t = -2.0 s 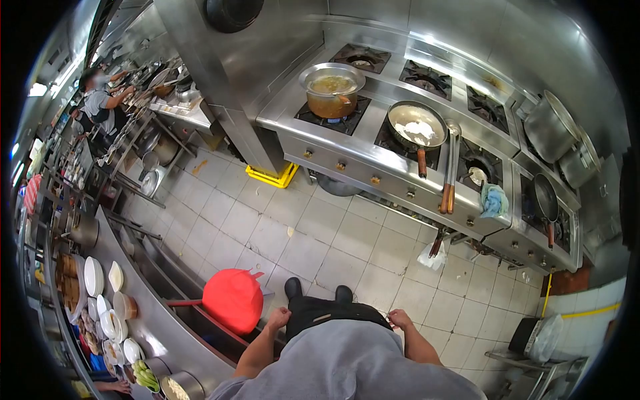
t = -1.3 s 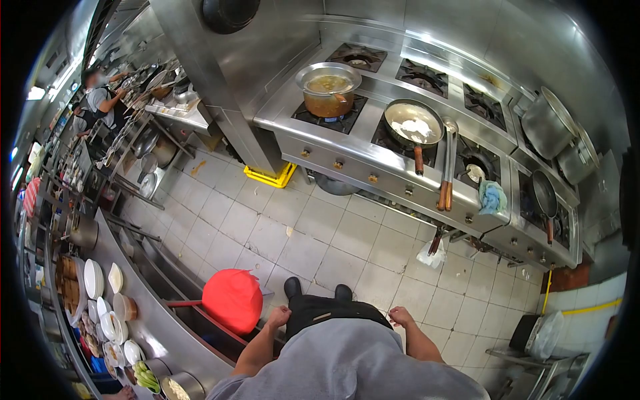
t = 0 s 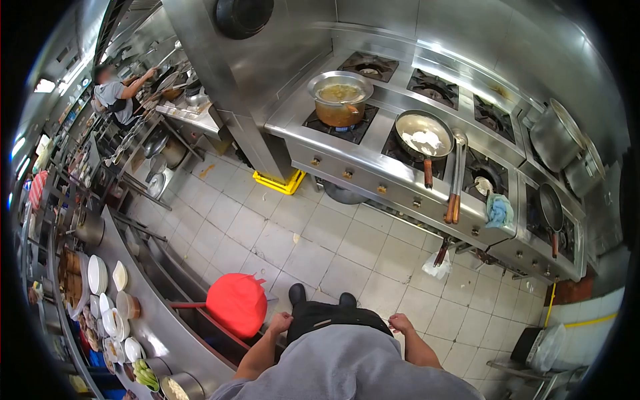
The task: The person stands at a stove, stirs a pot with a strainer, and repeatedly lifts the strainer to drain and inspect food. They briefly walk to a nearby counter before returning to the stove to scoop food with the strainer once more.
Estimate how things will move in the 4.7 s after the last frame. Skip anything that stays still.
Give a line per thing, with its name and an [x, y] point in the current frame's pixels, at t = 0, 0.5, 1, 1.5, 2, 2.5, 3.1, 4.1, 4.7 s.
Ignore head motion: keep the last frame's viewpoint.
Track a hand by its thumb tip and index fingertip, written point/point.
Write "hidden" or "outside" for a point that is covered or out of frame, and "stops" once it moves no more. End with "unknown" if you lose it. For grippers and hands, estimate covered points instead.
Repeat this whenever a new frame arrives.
left hand: [292, 319]/[290, 318] [294, 318]/[292, 317] [292, 320]/[291, 319] [291, 321]/[290, 321] [287, 321]/[285, 321] [281, 326]/[281, 328] [263, 308]/[264, 310] [268, 308]/[269, 310] [271, 299]/[273, 302]
right hand: [389, 321]/[388, 320] [391, 324]/[390, 324] [390, 326]/[389, 326] [389, 322]/[388, 322] [388, 323]/[387, 324] [381, 311]/[381, 312] [364, 211]/[358, 214] [343, 100]/[340, 105] [364, 98]/[364, 102]

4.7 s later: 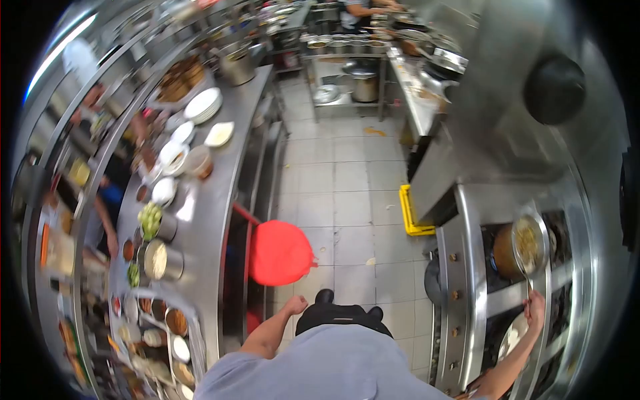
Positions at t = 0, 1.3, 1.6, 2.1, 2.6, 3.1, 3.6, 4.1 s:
wire mesh strainer with wooden handle: [527, 250] [528, 246] [541, 240] [526, 248] [522, 248] [535, 249] [532, 245] [527, 251]
right hand: [533, 292]/[530, 292] [539, 298]/[537, 302] [545, 304]/[552, 296] [539, 295]/[541, 292] [536, 289]/[533, 292] [529, 304]/[529, 301] [531, 312]/[536, 306] [532, 299]/[537, 292]

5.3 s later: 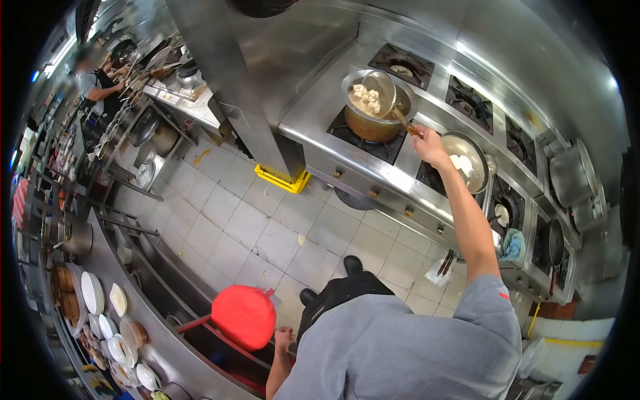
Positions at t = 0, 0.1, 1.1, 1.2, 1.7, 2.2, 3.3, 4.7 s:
wire mesh strainer with wooden handle: [380, 97] [381, 92] [388, 104] [383, 104] [374, 100] [387, 96] [393, 81] [169, 108]
left hand: [290, 329]/[292, 329] [290, 328]/[292, 328] [291, 330]/[293, 330] [295, 333]/[296, 333] [289, 330]/[290, 330] [292, 329]/[293, 330] [302, 333]/[302, 333] [250, 344]/[251, 343]
right hand: [417, 138]/[417, 130] [421, 139]/[421, 129] [420, 110]/[425, 114] [417, 115]/[420, 118] [416, 138]/[416, 130] [433, 145]/[433, 135] [433, 139]/[428, 138] [179, 141]/[180, 137]

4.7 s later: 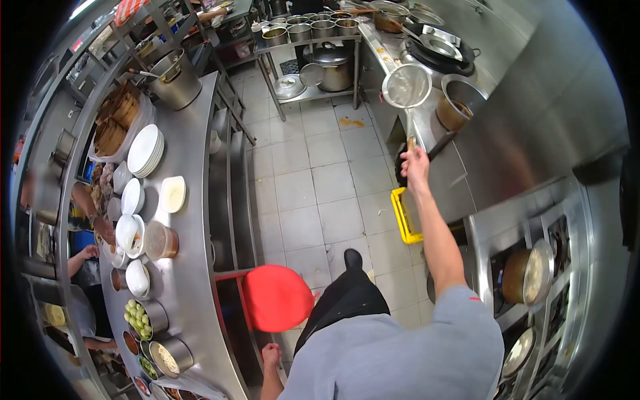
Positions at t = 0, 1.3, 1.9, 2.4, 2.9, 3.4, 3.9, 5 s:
wire mesh strainer with wooden handle: [407, 90] [398, 114] [459, 278] [547, 305] [538, 301] [532, 302] stops
left hand: [277, 346]/[279, 347] [299, 350]/[300, 349] [288, 356]/[289, 357] [338, 370]/[336, 368] [323, 394]/[320, 393] [329, 398]/[327, 396] outside [287, 399]/[287, 398]
right hand: [409, 152]/[411, 147] [425, 172]/[417, 169] [466, 380]/[463, 370] [521, 362]/[521, 357] [534, 350]/[523, 344] [390, 385]/[388, 383] [369, 382]/[377, 376] [379, 373]/[379, 373]

